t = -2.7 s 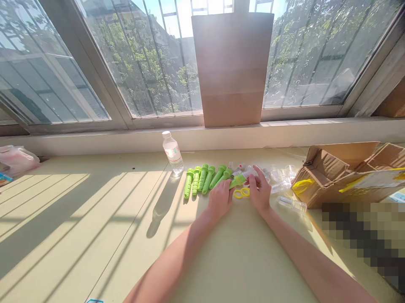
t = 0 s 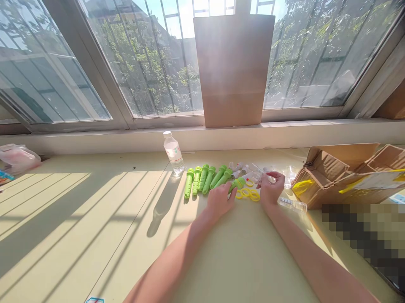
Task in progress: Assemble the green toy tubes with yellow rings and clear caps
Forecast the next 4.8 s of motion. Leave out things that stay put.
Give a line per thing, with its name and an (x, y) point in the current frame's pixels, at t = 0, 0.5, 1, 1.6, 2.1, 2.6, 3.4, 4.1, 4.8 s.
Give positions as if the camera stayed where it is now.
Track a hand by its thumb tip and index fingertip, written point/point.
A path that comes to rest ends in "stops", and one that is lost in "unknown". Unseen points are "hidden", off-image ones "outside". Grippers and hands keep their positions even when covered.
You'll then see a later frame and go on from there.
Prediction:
clear plastic cap: (268, 178) (250, 183) (251, 182) (251, 182) (252, 182) (248, 184) (250, 185) (250, 185) (249, 188)
left hand: (235, 189)/(232, 190) (235, 191)/(233, 190) (236, 191)/(234, 186) (227, 188)/(230, 184) (235, 189)/(232, 183) (226, 188)/(230, 181) (239, 193)/(240, 182) (238, 193)/(235, 185) (229, 191)/(233, 191)
right hand: (262, 174)/(269, 174) (255, 178)/(250, 175) (259, 175)/(252, 175) (252, 177)/(250, 179) (252, 177)/(251, 181) (247, 186)/(241, 181) (255, 185)/(248, 183) (255, 186)/(247, 184) (251, 188)/(246, 187)

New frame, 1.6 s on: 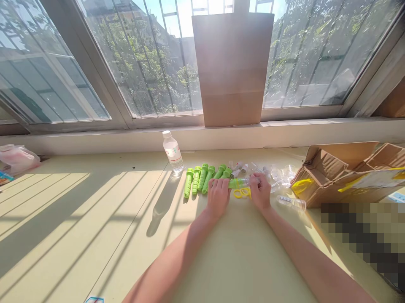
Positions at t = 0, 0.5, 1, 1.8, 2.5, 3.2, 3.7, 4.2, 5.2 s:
green toy tube: (230, 184) (231, 184) (230, 185) (228, 189) (231, 189) (228, 190) (230, 197) (230, 193) (225, 202)
clear plastic cap: (251, 181) (251, 181) (248, 184) (249, 184) (249, 184) (249, 187) stops
left hand: (227, 188)/(230, 183) (234, 188)/(232, 182) (225, 187)/(229, 181) (238, 192)/(240, 181) (238, 192)/(235, 184) (228, 190)/(233, 191) (237, 187)/(239, 204) (239, 196)/(234, 198) (237, 196)/(237, 207)
right hand: (252, 176)/(250, 179) (252, 176)/(250, 180) (247, 186)/(240, 180) (254, 184)/(248, 182) (254, 185)/(247, 183) (250, 188)/(246, 187) (251, 185)/(243, 186) (248, 186)/(242, 185) (243, 180)/(244, 186)

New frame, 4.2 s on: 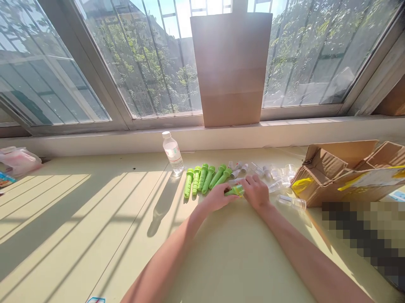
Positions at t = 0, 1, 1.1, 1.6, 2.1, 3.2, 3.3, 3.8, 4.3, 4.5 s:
green toy tube: (230, 193) (225, 201) (225, 201) (229, 204) (233, 191) (231, 192) (232, 194) (227, 203) (229, 199) (230, 195)
left hand: (238, 196)/(234, 197) (236, 195)/(237, 206) (238, 196)/(238, 206) (241, 199)/(240, 204) (240, 196)/(238, 191) (233, 195)/(236, 190) (239, 197)/(238, 190) (239, 198)/(234, 205) (242, 206)/(231, 210) (231, 202)/(231, 206)

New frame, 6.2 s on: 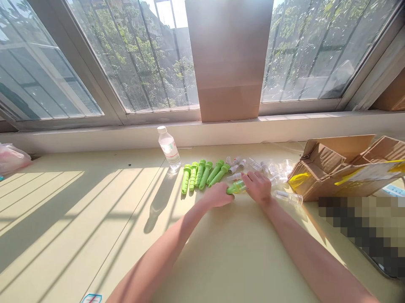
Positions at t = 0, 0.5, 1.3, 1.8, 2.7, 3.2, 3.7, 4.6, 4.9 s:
green toy tube: (230, 190) (229, 189) (230, 186) (221, 177) (177, 166) (167, 177) (164, 179) stops
white insert with red dot: hidden hidden hidden (239, 166) (185, 150) (182, 165) hidden hidden hidden
clear plastic cap: (246, 184) (246, 186) (246, 182) (239, 166) (186, 150) (182, 165) stops
left hand: (231, 199)/(228, 204) (225, 194)/(226, 195) (222, 188)/(225, 185) (222, 182)/(219, 178) (179, 168)/(174, 169) (174, 177)/(169, 176) (204, 177)/(203, 166) (221, 191)/(221, 178) (220, 189)/(222, 182)
right hand: (243, 177)/(243, 182) (247, 183)/(243, 183) (248, 183)/(243, 177) (247, 174)/(249, 168) (247, 175)/(246, 170) (248, 175)/(246, 170) (248, 176)/(245, 174) (241, 178)/(239, 176) (240, 179)/(238, 177)

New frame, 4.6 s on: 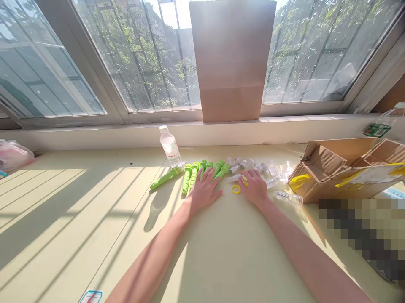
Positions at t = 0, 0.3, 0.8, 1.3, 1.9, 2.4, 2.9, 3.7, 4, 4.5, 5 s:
green toy tube: (219, 177) (219, 176) (218, 179) (217, 181) (215, 177) (215, 177) (215, 180) (217, 181) (222, 185) (224, 186) (224, 188)
yellow plastic ring: (236, 189) (236, 189) (236, 189) (236, 189) (236, 189) (236, 189) (237, 187) (240, 181) (239, 182) (236, 182) (235, 183)
left hand: (221, 191)/(221, 178) (220, 189)/(222, 182) (215, 188)/(221, 179) (219, 188)/(215, 184) (211, 181)/(214, 174) (218, 181)/(215, 179) (215, 184)/(214, 175) (216, 186)/(217, 178) (220, 189)/(223, 181) (221, 191)/(224, 183) (221, 192)/(225, 184)
right hand: (241, 178)/(239, 176) (240, 180)/(238, 177) (239, 181)/(235, 176) (243, 183)/(235, 175) (242, 181)/(234, 175) (238, 181)/(233, 176) (236, 182)/(236, 184) (242, 176)/(240, 177) (241, 176)/(238, 178) (232, 183)/(235, 183) (227, 185)/(238, 186)

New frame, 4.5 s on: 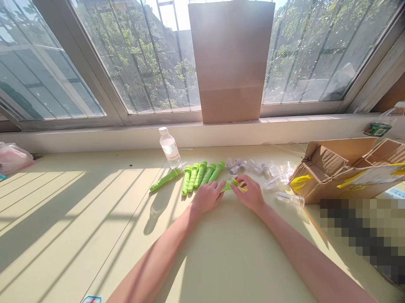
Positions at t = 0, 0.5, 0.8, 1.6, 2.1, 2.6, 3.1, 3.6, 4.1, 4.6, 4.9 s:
right hand: (232, 184)/(236, 184) (228, 187)/(239, 187) (232, 191)/(240, 189) (233, 190)/(242, 187) (232, 193)/(242, 188) (233, 193)/(243, 189) (233, 193)/(242, 189) (233, 191)/(243, 190) (232, 192)/(242, 189) (234, 192)/(242, 189) (235, 189)/(245, 187)

